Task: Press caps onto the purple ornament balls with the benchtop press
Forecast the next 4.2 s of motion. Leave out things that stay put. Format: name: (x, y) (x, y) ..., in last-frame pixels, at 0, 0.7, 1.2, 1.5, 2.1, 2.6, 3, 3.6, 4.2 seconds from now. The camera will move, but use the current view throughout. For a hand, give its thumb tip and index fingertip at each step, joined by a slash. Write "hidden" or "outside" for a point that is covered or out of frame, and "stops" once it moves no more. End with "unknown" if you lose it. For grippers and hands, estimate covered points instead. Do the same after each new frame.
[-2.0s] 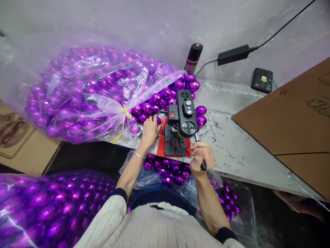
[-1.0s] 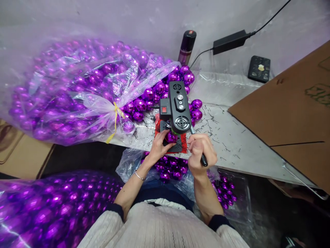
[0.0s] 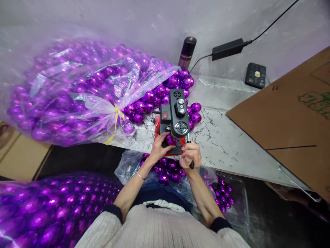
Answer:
press lever with black grip: (191, 161) (198, 160) (196, 161) (196, 160) (200, 159) (199, 160) (199, 160) (192, 161) (189, 159)
shiny purple ornament ball: (172, 139) (175, 160) hidden hidden hidden hidden hidden hidden hidden
shiny purple ornament ball: (138, 118) (138, 118) (143, 118) (146, 118) (159, 137) (168, 136) (171, 140) stops
left hand: (175, 146)/(170, 133) (173, 166)/(169, 150) (143, 115)/(139, 114) (151, 122)/(145, 113) (158, 133)/(158, 132) (172, 140)/(166, 131) (175, 145)/(171, 133) stops
right hand: (188, 155)/(181, 155) (192, 148)/(185, 155) (191, 149)/(184, 156) (191, 149)/(184, 156) (193, 146)/(186, 154) (192, 147)/(186, 154) (192, 148)/(185, 154) (189, 153)/(181, 155) (186, 153)/(180, 154)

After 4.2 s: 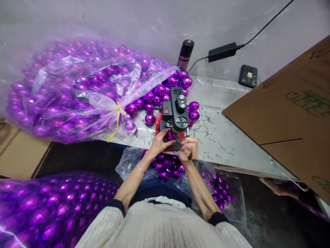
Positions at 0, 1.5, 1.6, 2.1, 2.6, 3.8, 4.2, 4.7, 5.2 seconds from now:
press lever with black grip: (190, 153) (198, 152) (197, 152) (197, 153) (197, 152) (199, 152) (193, 154) (191, 154) (200, 152)
shiny purple ornament ball: (150, 120) (150, 120) (150, 120) (154, 124) (160, 131) (171, 137) (171, 136) (171, 136) (169, 149)
left hand: (175, 142)/(171, 130) (166, 167)/(166, 165) (164, 150)/(165, 150) (160, 123)/(155, 123) (161, 130)/(158, 127) (176, 141)/(171, 130) (175, 141)/(171, 131) (175, 142)/(171, 132) (173, 156)/(169, 143)
right hand: (186, 147)/(180, 149) (192, 142)/(186, 148) (192, 142)/(185, 148) (192, 142)/(185, 149) (191, 142)/(185, 148) (192, 141)/(186, 147) (189, 146)/(182, 149) (187, 149)/(181, 150) (194, 140)/(187, 148)

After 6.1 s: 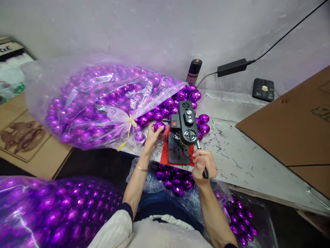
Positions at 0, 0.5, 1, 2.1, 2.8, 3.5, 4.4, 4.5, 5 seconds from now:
press lever with black grip: (204, 169) (210, 167) (208, 169) (201, 171) (198, 168) (206, 168) (210, 165) stops
shiny purple ornament ball: (159, 127) (171, 145) (177, 146) (180, 148) (180, 148) hidden hidden hidden hidden
shiny purple ornament ball: hidden (159, 126) (159, 126) (159, 126) (159, 126) (159, 126) (167, 144) (170, 145) (178, 147)
left hand: (163, 126)/(158, 123) (175, 148)/(169, 139) (181, 152)/(174, 139) (183, 156)/(179, 143) (184, 155)/(178, 142) (167, 144)/(163, 134) (163, 141)/(165, 139) (167, 143)/(166, 138) (181, 152)/(176, 142)
right hand: (199, 157)/(192, 163) (202, 152)/(195, 160) (201, 154)/(194, 162) (197, 162)/(190, 164) (196, 162)/(188, 164) (201, 155)/(193, 164) (203, 151)/(196, 161) (203, 151)/(195, 161) (201, 153)/(194, 161)

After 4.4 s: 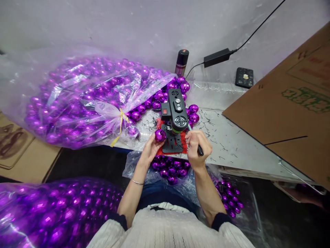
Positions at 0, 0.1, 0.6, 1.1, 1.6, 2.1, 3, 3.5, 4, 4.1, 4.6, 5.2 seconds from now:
press lever with black grip: (199, 147) (198, 148) (197, 150) (196, 151) (192, 154) (191, 154) (196, 151) (196, 152) (196, 152) (196, 151) stops
shiny purple ornament ball: (160, 136) (163, 137) (171, 137) (173, 138) (172, 138) (173, 138) hidden hidden hidden hidden hidden hidden
shiny purple ornament ball: (135, 116) (135, 116) (135, 116) (135, 116) (135, 116) (135, 116) (135, 116) (141, 116) (147, 122) (153, 128) (168, 137) (171, 139)
left hand: (156, 133)/(158, 131) (160, 135)/(159, 131) (173, 142)/(169, 133) (177, 143)/(173, 133) (176, 144)/(172, 134) (177, 145)/(173, 134) (148, 125)/(144, 119) (145, 118)/(143, 115) (146, 118)/(147, 118) (149, 126)/(151, 126) (170, 141)/(165, 132) (175, 143)/(170, 135)
right hand: (192, 136)/(186, 145) (192, 135)/(186, 145) (191, 138)/(184, 145) (190, 140)/(184, 147) (188, 147)/(182, 149) (188, 148)/(182, 150) (190, 140)/(185, 149) (190, 141)/(185, 149) (189, 141)/(185, 148) (189, 140)/(185, 148) stops

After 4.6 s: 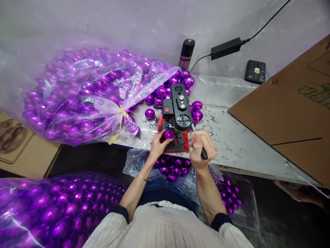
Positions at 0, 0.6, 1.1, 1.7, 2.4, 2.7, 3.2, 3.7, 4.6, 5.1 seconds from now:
press lever with black grip: (202, 151) (201, 152) (198, 153) (194, 155) (192, 154) (204, 150) (199, 153) stops
shiny purple ornament ball: (169, 134) (173, 137) (174, 136) (174, 137) (174, 137) (175, 139) hidden hidden hidden hidden
shiny purple ornament ball: (150, 114) (150, 114) (150, 114) (150, 114) (150, 114) (150, 114) (150, 114) (153, 113) (173, 134) (175, 135)
left hand: (172, 139)/(166, 130) (177, 142)/(172, 133) (178, 141)/(174, 131) (178, 141)/(174, 133) (178, 141)/(174, 133) (178, 144)/(172, 132) (160, 139)/(159, 130) (158, 117)/(154, 110) (174, 139)/(170, 131) (177, 142)/(172, 131)
right hand: (195, 138)/(188, 146) (194, 139)/(187, 147) (193, 143)/(186, 149) (190, 148)/(183, 150) (191, 148)/(184, 152) (196, 137)/(189, 147) (193, 142)/(186, 150) stops

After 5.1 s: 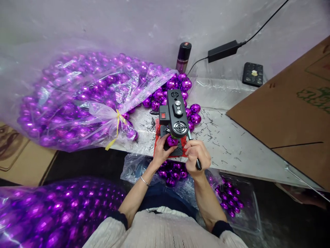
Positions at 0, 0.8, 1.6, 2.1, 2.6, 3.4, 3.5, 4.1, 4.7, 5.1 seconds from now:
shiny purple ornament ball: (172, 141) (172, 140) (173, 161) hidden hidden hidden hidden hidden hidden hidden
shiny purple ornament ball: hidden hidden hidden hidden (157, 107) (163, 136) (166, 136) (172, 140) stops
left hand: (175, 146)/(170, 135) (175, 146)/(170, 135) (175, 166)/(173, 153) unknown
right hand: (190, 149)/(184, 155) (187, 155)/(181, 156) (191, 147)/(185, 156) (190, 149)/(184, 157) (190, 150)/(183, 157) (192, 145)/(184, 153) (191, 145)/(185, 153) (190, 148)/(183, 154) (187, 153)/(181, 156) (187, 155)/(180, 156)

